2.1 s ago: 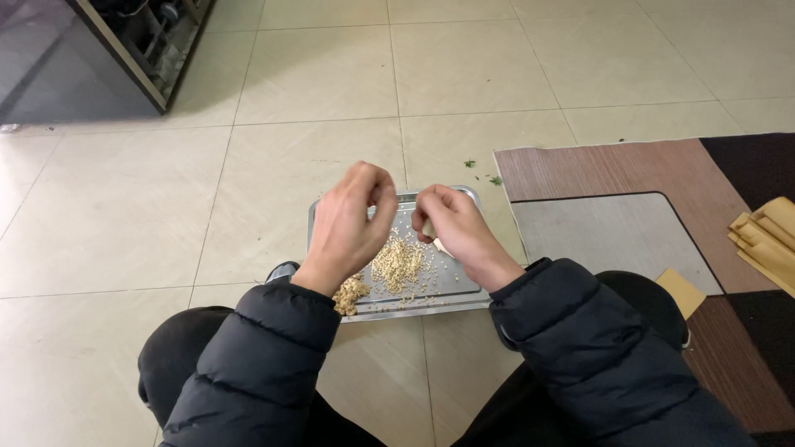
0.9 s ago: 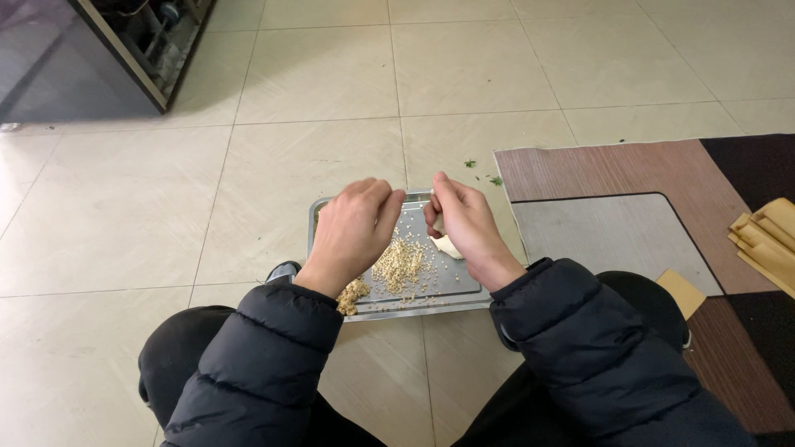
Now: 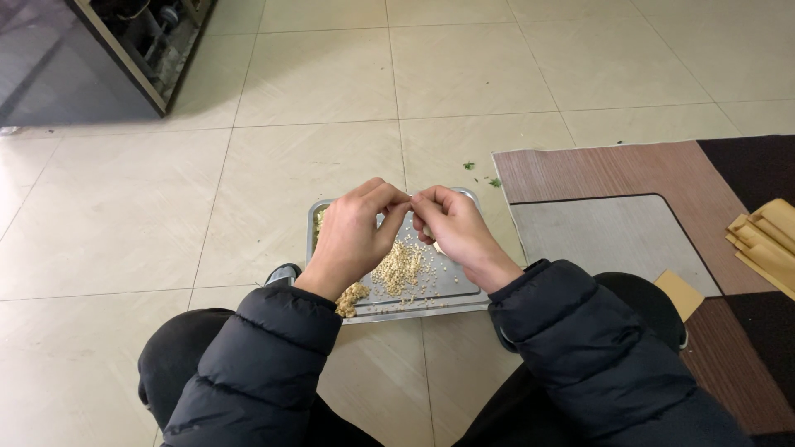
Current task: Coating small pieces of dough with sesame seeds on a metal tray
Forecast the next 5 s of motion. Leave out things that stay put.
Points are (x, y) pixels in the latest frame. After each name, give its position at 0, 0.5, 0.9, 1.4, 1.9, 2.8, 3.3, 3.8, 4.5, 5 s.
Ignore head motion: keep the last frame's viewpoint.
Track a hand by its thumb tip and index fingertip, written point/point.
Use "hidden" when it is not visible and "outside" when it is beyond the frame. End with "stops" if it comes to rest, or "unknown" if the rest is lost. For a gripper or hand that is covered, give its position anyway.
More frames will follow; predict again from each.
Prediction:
small pale dough piece: (411, 202) (426, 227) (413, 201) (421, 202) (417, 198) (412, 201) (430, 227) (414, 198) (435, 224) (412, 200)
left hand: (401, 207)/(403, 208) (398, 197)/(386, 213) (401, 202)/(384, 221) (401, 202)/(385, 219) (393, 198)/(401, 192) (404, 208)/(405, 209) (388, 190)/(385, 203) (403, 199)/(387, 216) (400, 195)/(383, 215) (403, 203)/(407, 192)
right hand: (414, 199)/(410, 212) (418, 188)/(417, 216) (416, 190)/(414, 210) (424, 185)/(419, 209) (421, 192)/(418, 206) (415, 199)/(409, 214) (422, 190)/(417, 212) (421, 193)/(414, 205) (430, 183)/(425, 212) (417, 199)/(413, 210)

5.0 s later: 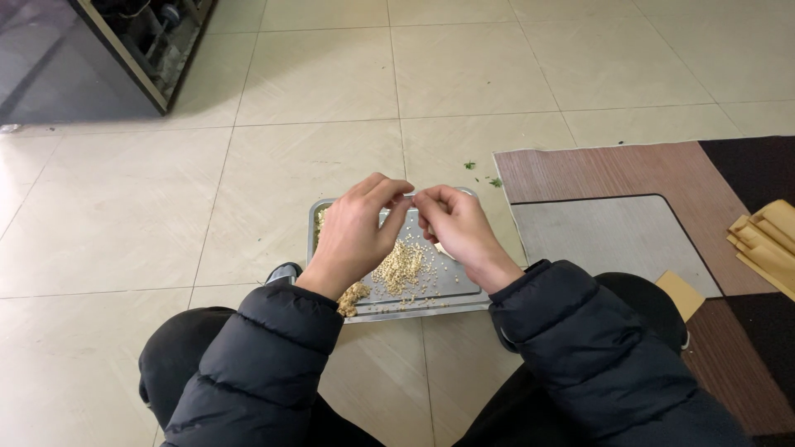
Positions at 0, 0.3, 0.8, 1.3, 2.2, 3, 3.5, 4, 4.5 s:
small pale dough piece: (412, 200) (413, 202) (427, 230) (410, 200) (414, 203) (426, 228) (429, 219) (437, 226) (413, 203)
left hand: (404, 202)/(407, 192) (403, 206)/(409, 203) (392, 190)/(389, 198) (402, 199)/(389, 213) (406, 210)/(409, 204) (399, 198)/(385, 215) (403, 202)/(393, 210) (404, 201)/(396, 208) (403, 209)/(410, 204)
right hand: (418, 199)/(413, 210) (416, 200)/(411, 212) (418, 200)/(415, 217) (415, 198)/(410, 206) (417, 201)/(410, 212) (418, 194)/(414, 218) (425, 189)/(420, 211) (434, 186)/(426, 211) (415, 204)/(410, 213)

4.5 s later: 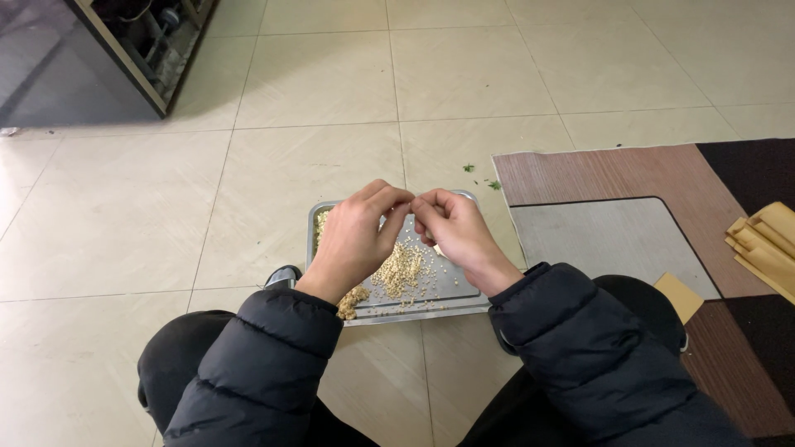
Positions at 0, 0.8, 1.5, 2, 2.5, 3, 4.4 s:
small pale dough piece: (412, 204) (412, 203) (412, 201) (409, 203) (414, 204) (434, 225) (425, 234)
left hand: (402, 209)/(409, 204) (394, 204)/(391, 204) (399, 207)/(403, 204) (393, 204)/(405, 194) (402, 204)/(389, 213) (397, 208)/(398, 207) (388, 204)/(387, 212)
right hand: (414, 205)/(410, 213) (414, 198)/(415, 215) (420, 198)/(415, 208) (417, 202)/(411, 211) (419, 198)/(411, 213) (433, 188)/(424, 209) (416, 206)/(411, 224)

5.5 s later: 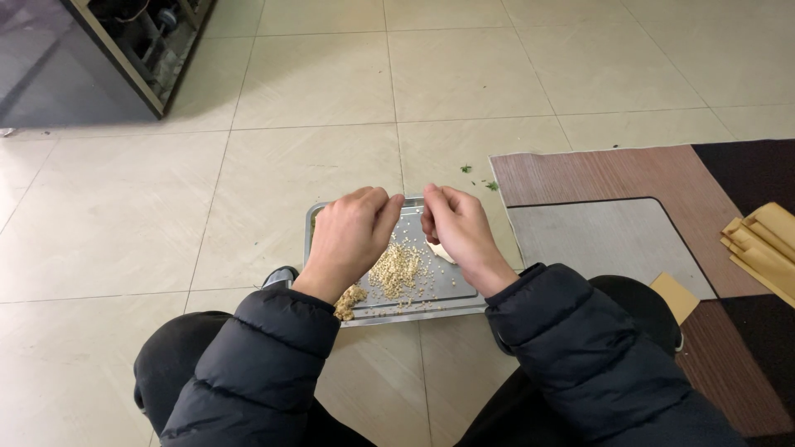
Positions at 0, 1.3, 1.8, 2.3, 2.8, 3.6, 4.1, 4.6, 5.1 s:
small pale dough piece: (430, 216) (408, 202) (409, 202) (421, 210) (414, 218) (411, 210) (402, 212) (415, 219) (409, 202)
left hand: (397, 202)/(379, 222) (401, 204)/(381, 222) (397, 208)/(382, 223) (410, 218)/(411, 207) (405, 215)/(404, 213) (406, 212)/(409, 212) (388, 192)/(383, 195) (404, 200)/(393, 200) (405, 203)/(406, 200)
right hand: (426, 191)/(421, 217) (416, 211)/(407, 202) (423, 209)/(410, 197) (422, 214)/(411, 192) (416, 200)/(406, 196) (415, 196)/(402, 216) (403, 204)/(402, 230) (417, 199)/(401, 220) (413, 201)/(405, 214)

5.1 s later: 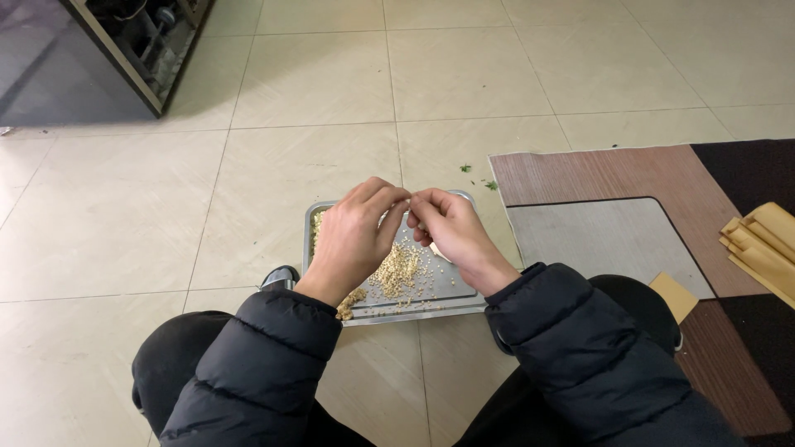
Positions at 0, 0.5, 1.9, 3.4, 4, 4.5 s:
small pale dough piece: (409, 201) (409, 201) (412, 201) (407, 202) (426, 229) (408, 201)
left hand: (405, 203)/(405, 199) (402, 203)/(404, 200) (399, 202)/(390, 214) (398, 207)/(403, 204) (387, 196)/(383, 210) (402, 204)/(387, 220)

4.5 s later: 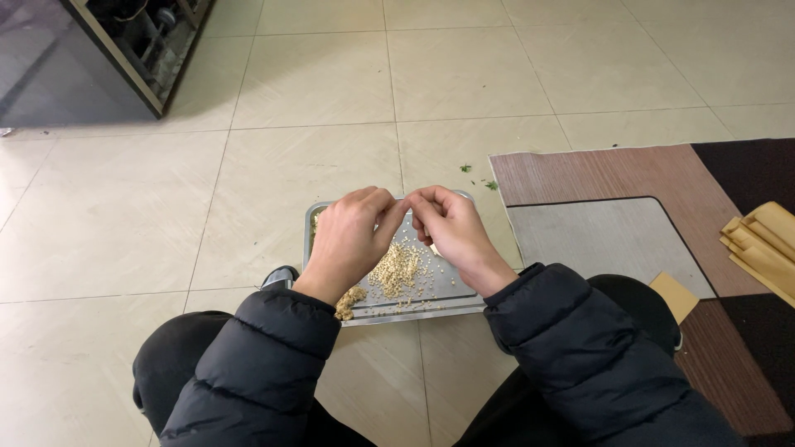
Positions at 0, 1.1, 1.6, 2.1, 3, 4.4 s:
small pale dough piece: (409, 201) (410, 201) (408, 205) (425, 231) (429, 226) (409, 204)
left hand: (402, 204)/(388, 220) (392, 202)/(396, 199) (400, 209)/(400, 209) (394, 194)/(380, 212) (400, 202)/(386, 219) (399, 209)/(402, 208)
right hand: (412, 200)/(407, 208) (418, 196)/(414, 208) (410, 203)/(403, 217) (417, 195)/(413, 218) (427, 187)/(417, 212) (411, 202)/(406, 216)

